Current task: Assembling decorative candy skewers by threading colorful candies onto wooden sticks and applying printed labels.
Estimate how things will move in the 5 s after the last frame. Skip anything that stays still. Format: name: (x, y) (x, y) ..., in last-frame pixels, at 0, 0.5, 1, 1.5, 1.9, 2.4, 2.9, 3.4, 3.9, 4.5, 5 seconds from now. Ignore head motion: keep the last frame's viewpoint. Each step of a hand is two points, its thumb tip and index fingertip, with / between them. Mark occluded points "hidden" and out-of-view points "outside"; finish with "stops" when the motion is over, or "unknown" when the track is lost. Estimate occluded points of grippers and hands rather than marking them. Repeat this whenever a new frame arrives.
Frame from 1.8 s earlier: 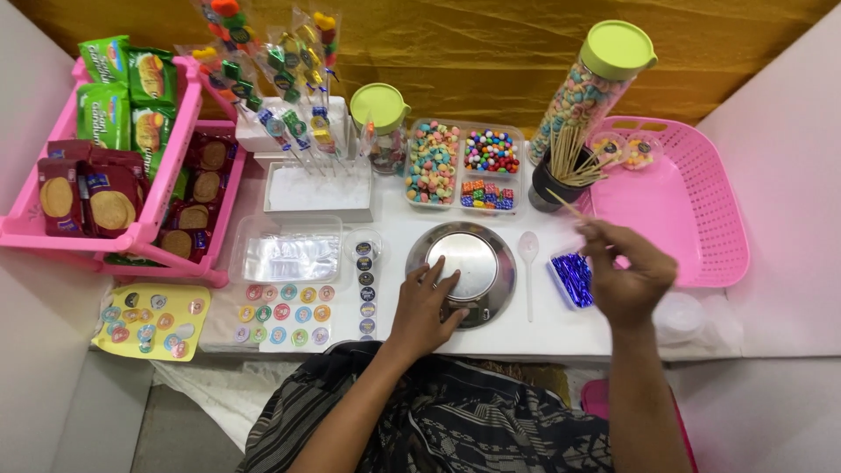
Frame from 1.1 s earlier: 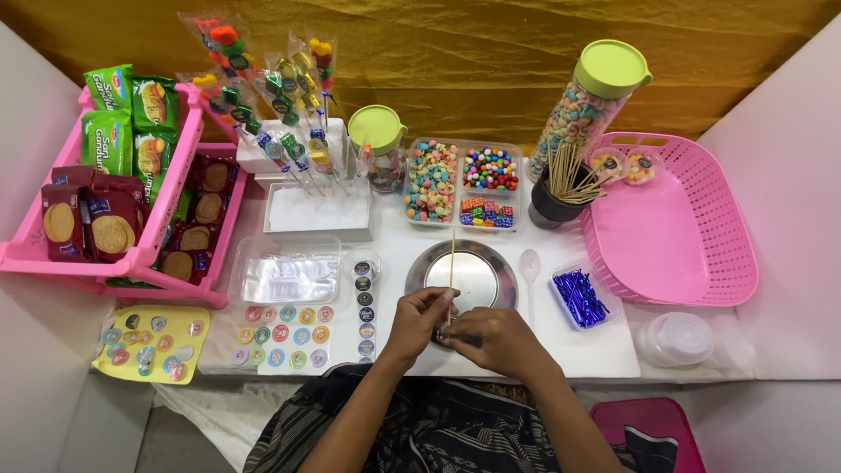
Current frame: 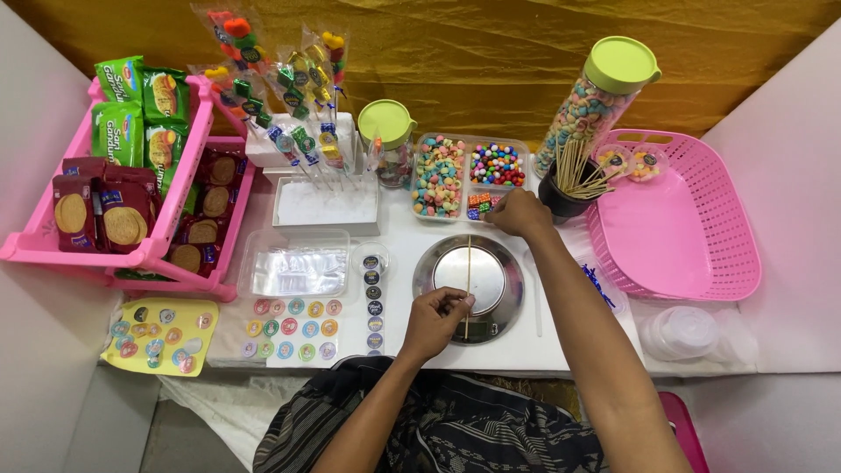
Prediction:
wooden skewer: (468, 286) (469, 287) (469, 287) (468, 287) (472, 291) (480, 296) (484, 298) (484, 298) (484, 296) (481, 293) (474, 293)
yellow cube candy: hidden hidden (500, 234) (498, 249) (497, 250) (521, 239) (507, 247) (505, 248) (506, 246) (496, 252) (487, 262)
right hand: (489, 220)/(495, 216) (502, 211)/(499, 209) (513, 228)/(501, 232) (510, 244)/(493, 229) (497, 248)/(486, 236) (527, 239)/(514, 224) (515, 241)/(505, 235) (512, 242)/(506, 237) (512, 240)/(507, 237) (500, 248)/(498, 242) (484, 256)/(491, 244)

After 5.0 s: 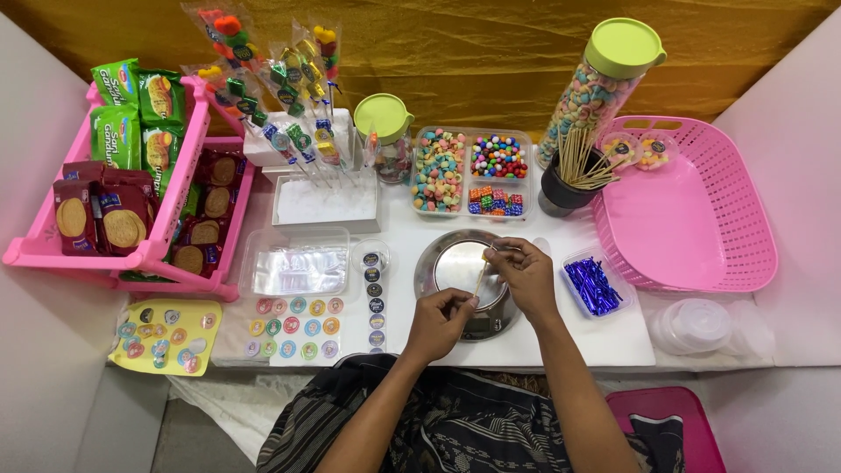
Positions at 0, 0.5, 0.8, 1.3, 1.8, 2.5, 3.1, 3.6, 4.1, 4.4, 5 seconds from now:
wooden skewer: (476, 292) (475, 298) (464, 309) stops
yellow cube candy: (489, 260) (476, 268) (462, 281) (461, 286) (462, 287) (465, 285) (466, 283) (466, 286) stops
green cube candy: hidden hidden hidden hidden hidden hidden hidden (493, 222) (489, 254) (484, 257) (480, 259)
left hand: (474, 304)/(476, 305) (476, 303)/(475, 297) (473, 294)/(475, 295) (473, 297)/(471, 289) (473, 294)/(470, 288) (472, 291)/(472, 288) (472, 290)/(472, 289) (473, 293)/(473, 293) (477, 301)/(475, 298) stops
right hand: (485, 254)/(494, 241) (475, 263)/(478, 258) (464, 278)/(464, 271) (466, 284)/(465, 276) (464, 285)/(464, 277) (481, 248)/(476, 236) (492, 208)/(496, 201) (494, 224)/(495, 217) (494, 258)/(492, 249) (489, 260)/(488, 253) (482, 265)/(483, 252)

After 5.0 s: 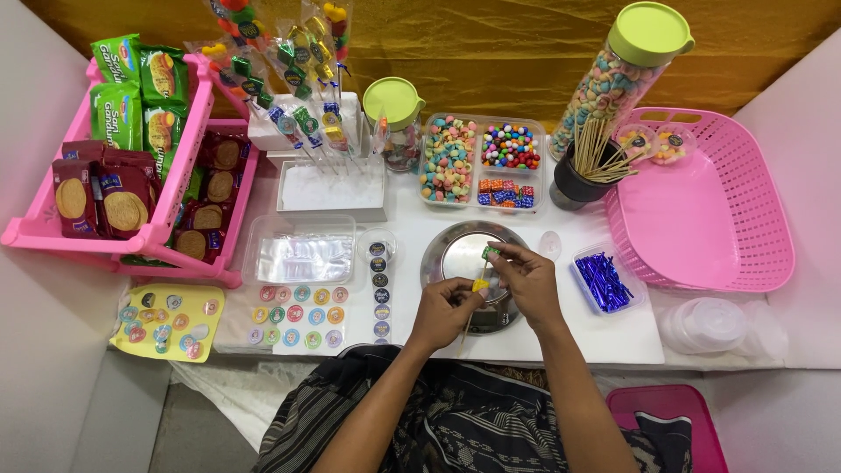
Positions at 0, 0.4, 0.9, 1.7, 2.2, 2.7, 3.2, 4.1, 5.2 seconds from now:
green cube candy: (490, 252) (487, 257) (477, 268) (475, 269) (475, 269) (471, 269) (472, 269) (469, 267) (486, 279)
orange cube candy: hidden hidden hidden hidden hidden hidden hidden (501, 224) (497, 258)
left hand: (484, 295)/(483, 294) (485, 294)/(484, 293) (483, 290)/(484, 287) (471, 284)/(477, 288) (471, 278)/(477, 283) (469, 275)/(474, 277) (473, 273)/(477, 277) (470, 272)/(474, 276) (484, 290)/(486, 289)
right hand: (492, 259)/(494, 245) (489, 264)/(490, 250) (480, 272)/(479, 261) (479, 293)/(474, 260) (476, 295)/(472, 261) (474, 296)/(469, 264) (514, 192)/(509, 183) (502, 234)/(510, 224) (487, 263)/(500, 253)

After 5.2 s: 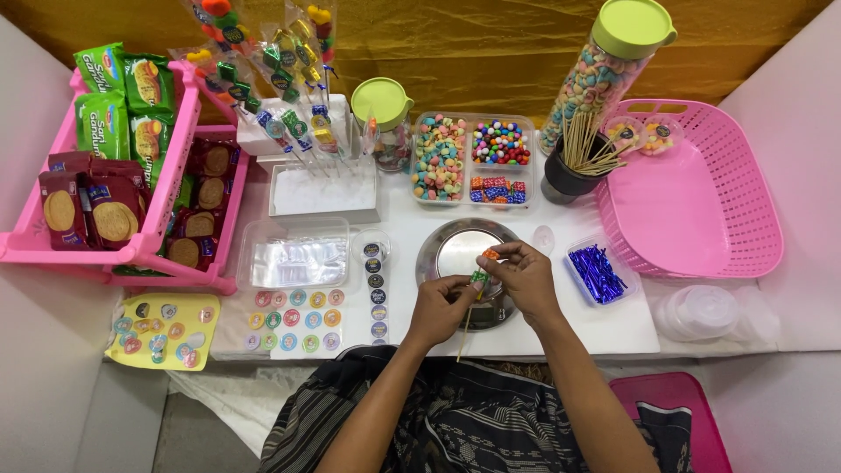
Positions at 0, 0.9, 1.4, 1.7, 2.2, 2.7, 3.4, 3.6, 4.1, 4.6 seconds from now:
orange cube candy: (490, 255) (486, 257) (484, 258) (490, 253) (484, 255) (479, 255) (483, 253) (482, 253) (478, 256) (474, 260)

